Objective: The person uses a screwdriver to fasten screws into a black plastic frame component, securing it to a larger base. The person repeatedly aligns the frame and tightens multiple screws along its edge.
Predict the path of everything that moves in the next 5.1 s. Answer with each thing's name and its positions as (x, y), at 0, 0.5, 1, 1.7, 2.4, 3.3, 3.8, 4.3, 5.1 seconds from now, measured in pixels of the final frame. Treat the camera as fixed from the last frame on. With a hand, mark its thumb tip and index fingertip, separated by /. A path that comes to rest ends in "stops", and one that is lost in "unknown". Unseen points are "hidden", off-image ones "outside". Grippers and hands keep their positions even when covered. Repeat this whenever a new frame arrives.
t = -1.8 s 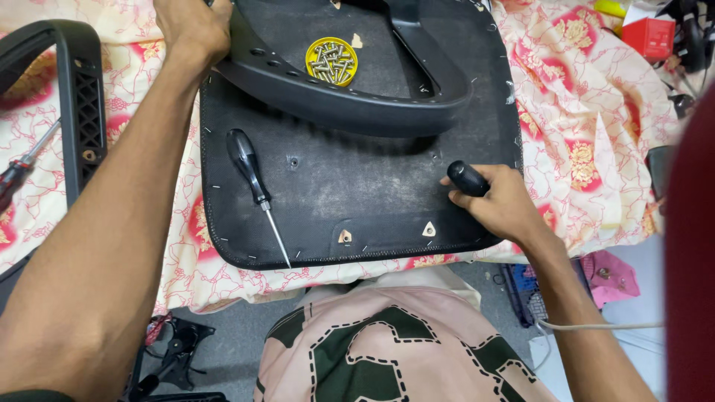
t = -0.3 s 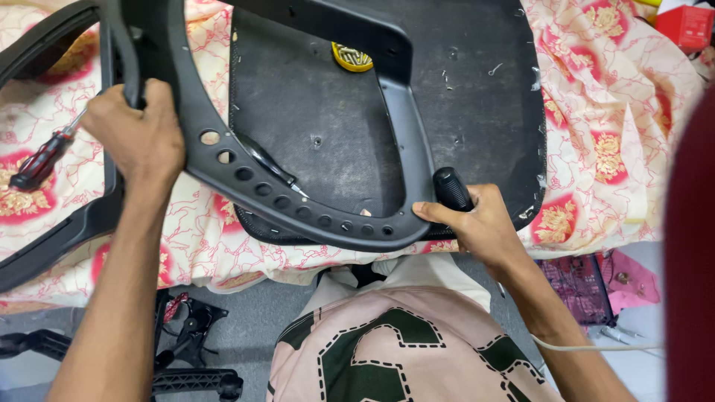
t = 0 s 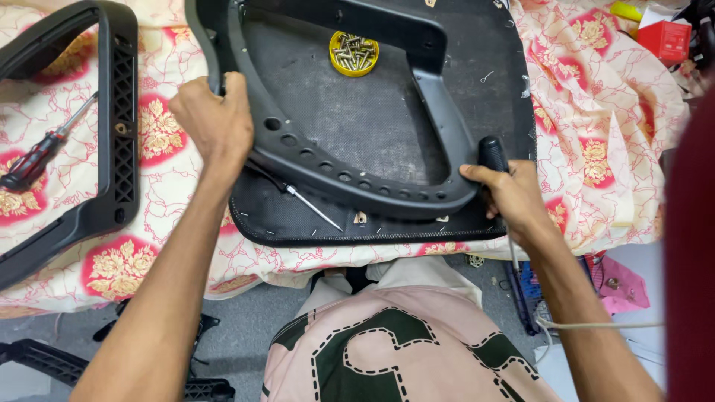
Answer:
black plastic armrest frame with round holes: (296, 140) (330, 121) (352, 177) (309, 151) (310, 150) (293, 150) stops
screwdriver with black ribbed handle: (495, 168) (513, 148) (516, 138) (534, 135) (523, 136) (507, 147) (517, 141) (485, 98) (483, 104)
yellow round tin of screws: (353, 51) (353, 51) (353, 51) (359, 52) (422, 71) (427, 79) (429, 75) (418, 73) (418, 73)
left hand: (230, 73)/(233, 99) (292, 64)/(281, 85) (360, 92)/(341, 70) (379, 88)/(337, 27) (430, 107)/(400, 42) (453, 113)/(419, 65) (436, 108)/(417, 62) (475, 124)/(446, 142) (463, 127)/(443, 137)
right hand: (465, 170)/(484, 188) (487, 154)/(506, 169) (485, 144)/(509, 168) (497, 132)/(500, 150) (490, 135)/(492, 154) (473, 148)/(487, 176) (489, 141)/(491, 163) (476, 108)/(480, 93) (470, 109)/(481, 101)

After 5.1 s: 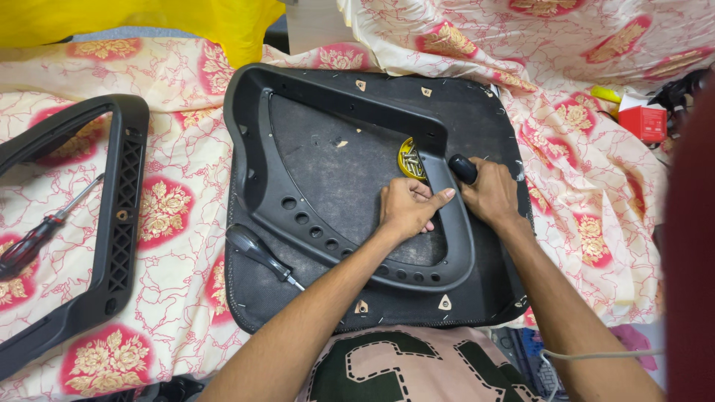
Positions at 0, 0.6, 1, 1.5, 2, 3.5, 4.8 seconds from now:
screwdriver with black ribbed handle: (464, 171) (492, 168) (494, 157) (470, 157) (473, 163) (470, 175) (525, 122)
left hand: (448, 192)/(431, 200) (448, 190)/(440, 198) (444, 188)/(434, 198) (443, 182)/(433, 198) (436, 159)/(435, 163) (421, 161)/(414, 165) (423, 168)/(427, 174)
right hand: (453, 176)/(461, 168) (471, 170)/(478, 172) (467, 164)/(470, 166) (446, 168)/(448, 167) (441, 159)/(442, 158) (437, 188)/(456, 194) (519, 102)/(526, 78)

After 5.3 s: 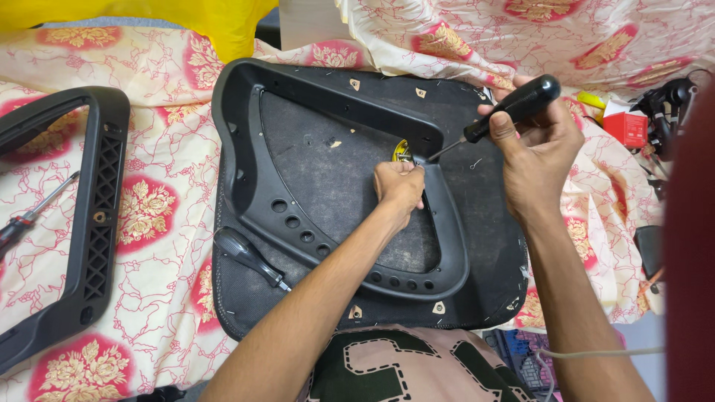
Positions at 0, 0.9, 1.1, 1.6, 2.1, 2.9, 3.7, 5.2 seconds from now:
screwdriver with black ribbed handle: (497, 117) (475, 118) (472, 114) (466, 117) (451, 109) (457, 103) (448, 106) (447, 100)
right hand: (492, 114)/(517, 83) (467, 120)/(497, 71) (460, 112)/(500, 63) (456, 113)/(492, 71) (439, 114)/(461, 62) (443, 119)/(471, 42) (423, 126)/(463, 49) (423, 121)/(467, 50)

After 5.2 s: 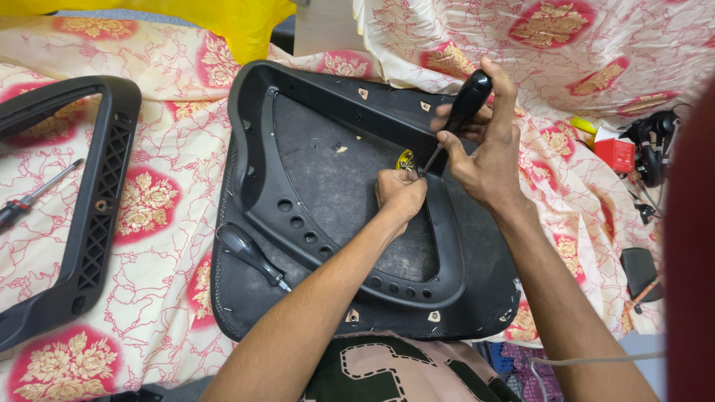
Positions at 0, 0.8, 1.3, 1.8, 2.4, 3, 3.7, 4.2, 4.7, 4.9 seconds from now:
screwdriver with black ribbed handle: (459, 116) (464, 119) (466, 126) (467, 129) (475, 128) (479, 131) (470, 134) (555, 155) (526, 178) (531, 182)
right hand: (434, 135)/(482, 71) (434, 135)/(489, 68) (444, 142)/(499, 82) (446, 145)/(500, 86) (451, 143)/(514, 89) (457, 144)/(523, 93) (450, 140)/(511, 92) (533, 154)/(618, 127) (509, 175)/(572, 162) (513, 177)/(579, 166)

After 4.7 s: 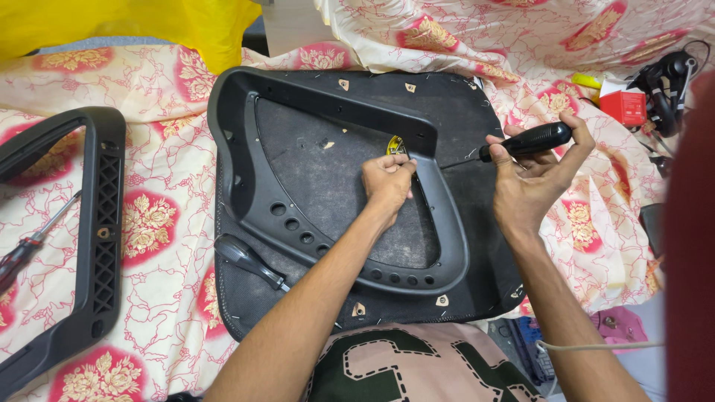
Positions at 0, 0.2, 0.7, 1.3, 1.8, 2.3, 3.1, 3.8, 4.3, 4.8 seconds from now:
black plastic armrest frame with round holes: (281, 219) (281, 219) (281, 219) (290, 204) (288, 205) (289, 208) (283, 202) (279, 199) (277, 201) (275, 206)
screwdriver with black ribbed handle: (514, 146) (519, 150) (533, 160) (502, 170) (498, 169) (493, 164) (452, 137) (467, 147) (471, 148) (452, 134)
left hand: (415, 163)/(412, 158) (411, 165)/(407, 159) (409, 197)/(411, 200) (423, 193)/(423, 200) (423, 193)/(422, 203) (422, 195)/(424, 201) (428, 200)/(423, 205) (431, 203)/(422, 206) (431, 196)/(424, 198) (426, 180)/(421, 186)
right hand: (497, 145)/(560, 122) (501, 147)/(567, 126) (511, 160)/(590, 138) (484, 165)/(552, 141) (479, 164)/(544, 138) (472, 163)/(536, 133) (432, 153)/(465, 88) (443, 165)/(499, 100) (441, 160)/(509, 101) (431, 147)/(481, 89)

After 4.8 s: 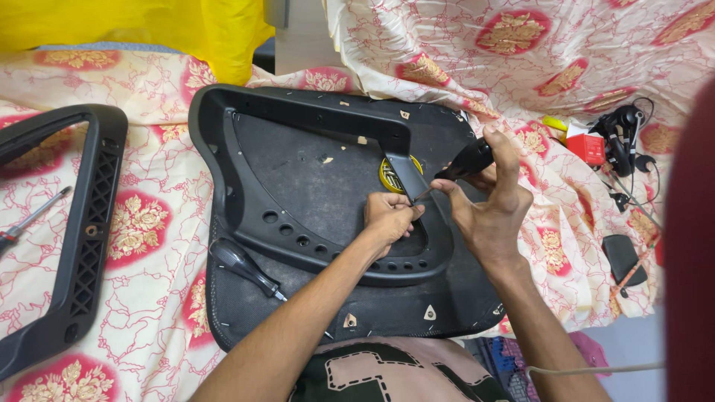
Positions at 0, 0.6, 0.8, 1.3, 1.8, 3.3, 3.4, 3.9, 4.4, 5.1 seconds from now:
screwdriver with black ribbed handle: (459, 168) (468, 160) (464, 161) (462, 164) (468, 165) (461, 154) (458, 154) (457, 154) (462, 161) (459, 149)
right hand: (436, 178)/(491, 129) (439, 169)/(508, 122) (440, 174)/(497, 126) (444, 177)/(493, 120) (440, 176)/(499, 130) (439, 171)/(498, 110) (435, 171)/(486, 112) (435, 171)/(482, 113) (447, 173)/(496, 128) (440, 158)/(487, 102)

